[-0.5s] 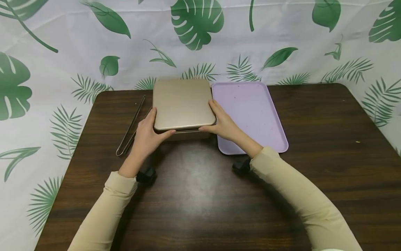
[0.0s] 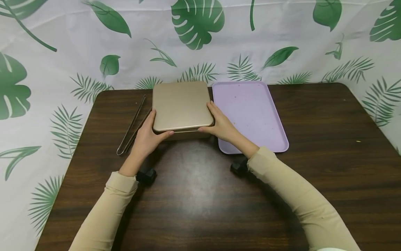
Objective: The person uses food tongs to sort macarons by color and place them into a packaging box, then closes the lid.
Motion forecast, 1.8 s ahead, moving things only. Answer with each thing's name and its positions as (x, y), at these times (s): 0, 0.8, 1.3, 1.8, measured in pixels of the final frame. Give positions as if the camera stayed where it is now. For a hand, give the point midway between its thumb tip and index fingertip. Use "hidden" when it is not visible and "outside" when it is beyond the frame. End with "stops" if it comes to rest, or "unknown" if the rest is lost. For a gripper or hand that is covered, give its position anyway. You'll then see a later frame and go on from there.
left hand: (165, 119) (160, 105) (163, 106) (163, 106)

